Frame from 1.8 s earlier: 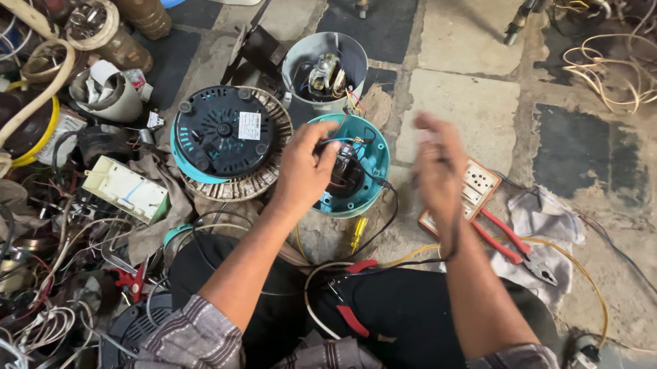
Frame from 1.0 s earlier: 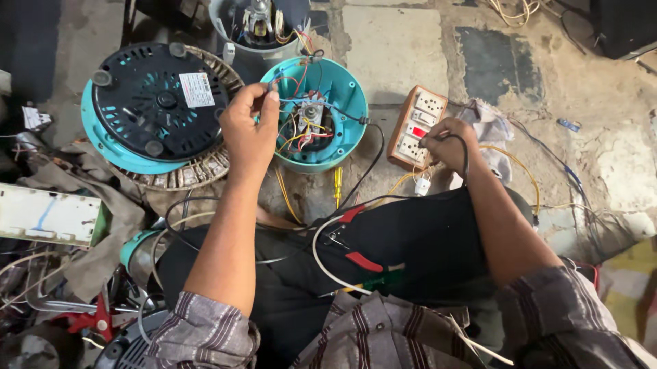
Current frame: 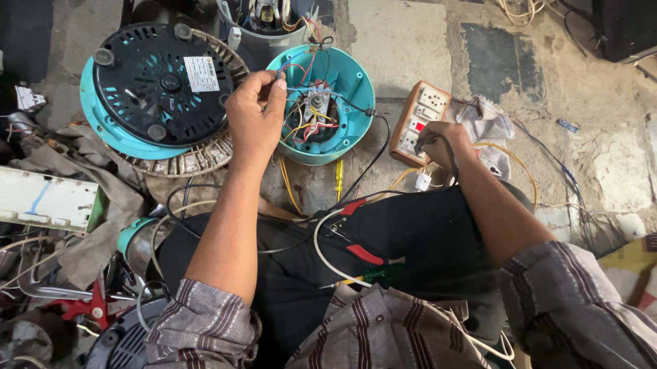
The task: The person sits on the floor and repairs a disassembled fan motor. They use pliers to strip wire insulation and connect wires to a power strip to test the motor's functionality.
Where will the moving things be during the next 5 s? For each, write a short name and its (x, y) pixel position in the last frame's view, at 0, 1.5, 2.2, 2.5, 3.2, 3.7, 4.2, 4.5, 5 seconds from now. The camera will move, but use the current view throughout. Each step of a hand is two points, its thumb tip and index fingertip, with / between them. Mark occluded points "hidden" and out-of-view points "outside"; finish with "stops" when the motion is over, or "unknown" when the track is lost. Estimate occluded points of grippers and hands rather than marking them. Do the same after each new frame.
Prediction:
black power cord: (452, 156) (385, 151) (464, 127) (387, 147) (449, 132) (469, 134) stops
black plug: (423, 145) hidden (418, 126) stops
wooden power strip with red indicator: (421, 123) (421, 123) (421, 123) (421, 123) (411, 113) (413, 105) stops
red-handled wire stripper: (345, 232) (345, 232) (345, 232) (345, 232) (345, 232) (345, 232) (345, 232) (345, 232) (383, 193)
blue motor wire with connector: (281, 74) (283, 77) (283, 75) (281, 75) (284, 76) (286, 73) (293, 58) (290, 62) (297, 58)
left hand: (282, 81)/(280, 79) (285, 84)/(283, 82) (285, 82)/(284, 81) (283, 83)/(282, 80) (285, 82)/(283, 79) (286, 82)/(282, 77) (296, 63)/(292, 66) (294, 66)/(290, 68) (298, 66)/(296, 65)
right hand: (425, 147)/(420, 139) (409, 160)/(420, 158) (467, 139)/(464, 127) (439, 155)/(443, 152) (451, 125)/(447, 138) (454, 150)/(451, 146) (366, 260)/(350, 202) (372, 258)/(346, 202) (378, 206)/(373, 194)

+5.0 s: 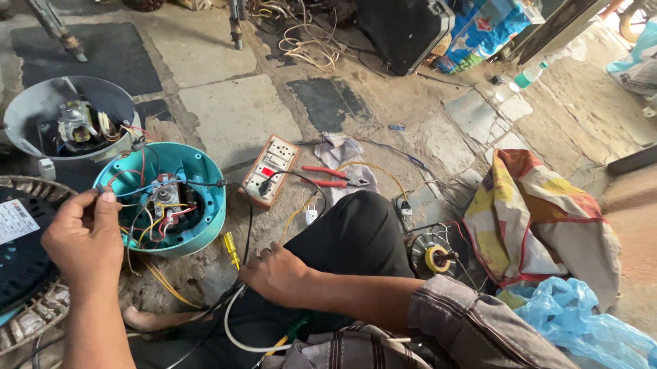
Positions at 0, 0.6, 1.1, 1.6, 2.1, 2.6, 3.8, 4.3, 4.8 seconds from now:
red-handled wire stripper: (257, 269) (332, 218) (280, 226) (268, 242) (275, 217) (283, 194) (331, 220) (299, 227) (330, 260)
blue motor wire with connector: (105, 191) (89, 202) (85, 202) (89, 204) (88, 196) (103, 177) (91, 200) (78, 195) (84, 192)
left hand: (109, 198)/(108, 197) (93, 210)/(87, 209) (90, 207)/(87, 206) (92, 210)/(89, 208) (91, 203)/(84, 201) (107, 185)/(103, 182) (92, 207)/(90, 208) (85, 201)/(80, 199) (88, 201)/(84, 198)
right hand: (259, 282)/(250, 273) (346, 222)/(336, 215) (307, 238)/(296, 224) (269, 255)/(282, 227) (277, 239)/(272, 216) (297, 200)/(285, 184) (332, 218)/(331, 205) (329, 231)/(316, 212) (327, 260)/(324, 215)

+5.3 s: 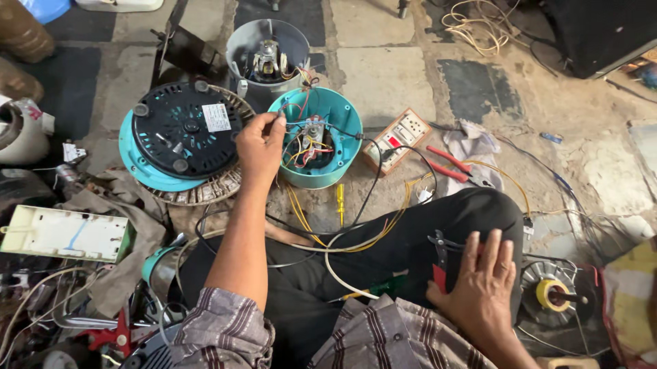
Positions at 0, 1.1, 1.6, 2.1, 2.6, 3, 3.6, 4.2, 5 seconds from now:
red-handled wire stripper: (441, 256) (386, 164) (385, 164) (425, 172) (403, 165) (407, 168) (403, 167) (407, 164) (459, 141)
right hand: (431, 285)/(478, 235) (403, 169)/(371, 160) (402, 169)/(369, 159) (423, 180)/(414, 178) (392, 172)/(398, 182) (394, 171)/(399, 179) (388, 175)/(398, 178) (398, 176)/(401, 183) (443, 148)/(468, 141)

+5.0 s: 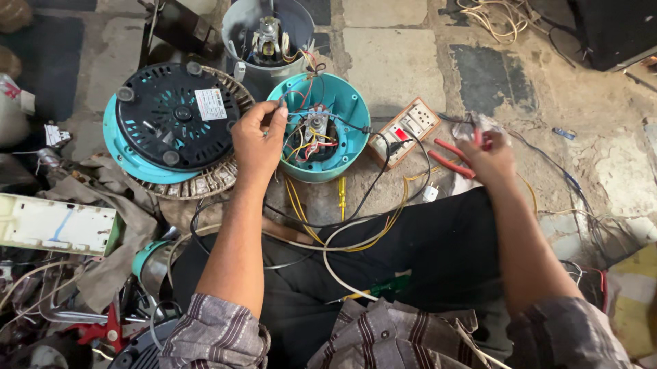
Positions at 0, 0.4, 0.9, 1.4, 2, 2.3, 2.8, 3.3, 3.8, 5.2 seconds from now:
black power cord: (425, 156) (425, 156) (425, 156) (425, 156) (414, 143) (446, 154) (361, 182) (307, 183) stops
red-handled wire stripper: (478, 134) (442, 157) (442, 156) (485, 121) (544, 128) (534, 131) (481, 169) (419, 162) (412, 163) (411, 159)
blue motor wire with connector: (282, 103) (284, 104) (285, 109) (411, 81) stops
left hand: (284, 109)/(281, 106) (284, 110)/(281, 106) (284, 114)/(278, 102) (408, 211)/(415, 200) (437, 164)/(418, 161) (453, 162)/(447, 167) (381, 193)/(387, 184) (319, 199)/(322, 189) (323, 199)/(327, 190) (323, 203)/(327, 193)
right hand: (461, 141)/(487, 134) (433, 175)/(459, 152) (434, 178)/(459, 153) (466, 135)/(497, 127) (529, 125)/(529, 130) (522, 125)/(526, 128) (459, 181)/(486, 146) (398, 162)/(403, 170) (390, 164)/(406, 169) (394, 163)/(414, 161)

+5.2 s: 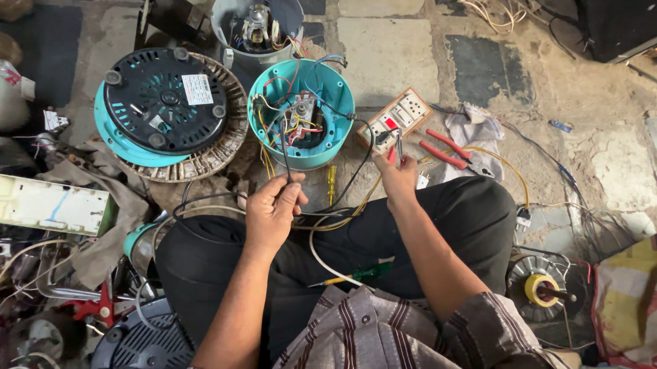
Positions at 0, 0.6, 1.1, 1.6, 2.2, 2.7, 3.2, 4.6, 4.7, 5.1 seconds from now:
right hand: (377, 155)/(399, 154) (374, 160)/(409, 156) (373, 160)/(413, 155) (370, 158)/(408, 156) (371, 158)/(405, 159) stops

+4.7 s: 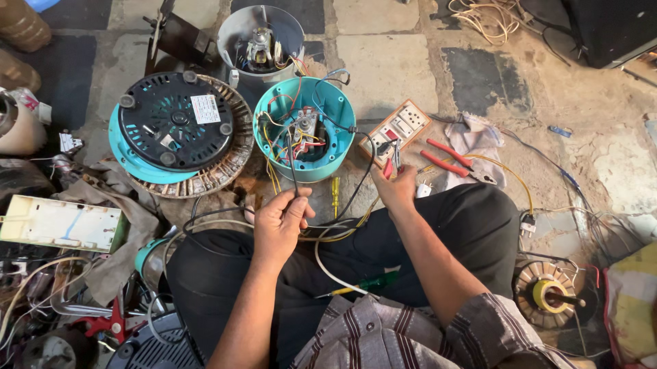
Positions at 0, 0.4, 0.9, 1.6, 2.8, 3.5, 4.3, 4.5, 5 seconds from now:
black power cord: (294, 178) (294, 179) (294, 179) (295, 182) (308, 173) (306, 179) (293, 176) (291, 169) (313, 117)
black plug: (383, 149) (383, 149) (383, 149) (383, 149) (388, 148) (456, 152) (459, 168) stops
red-handled wire stripper: (391, 163) (392, 162) (391, 164) (433, 177) (459, 254) (459, 254) (459, 254) (424, 264) (448, 251)
left hand: (304, 200)/(309, 191) (304, 200)/(309, 192) (304, 201)/(309, 192) (305, 199)/(310, 191) (311, 195)/(317, 188) (307, 198)/(313, 186) (301, 192)/(305, 183) (293, 184)/(301, 180) (318, 125)/(330, 126)
right hand: (374, 170)/(401, 168) (374, 168)/(400, 170) (374, 169)/(399, 168) (416, 191)/(420, 173) (395, 151)/(387, 142) (455, 145)/(461, 134) (396, 291)/(405, 238) (407, 294)/(405, 241) (451, 285)/(478, 221)

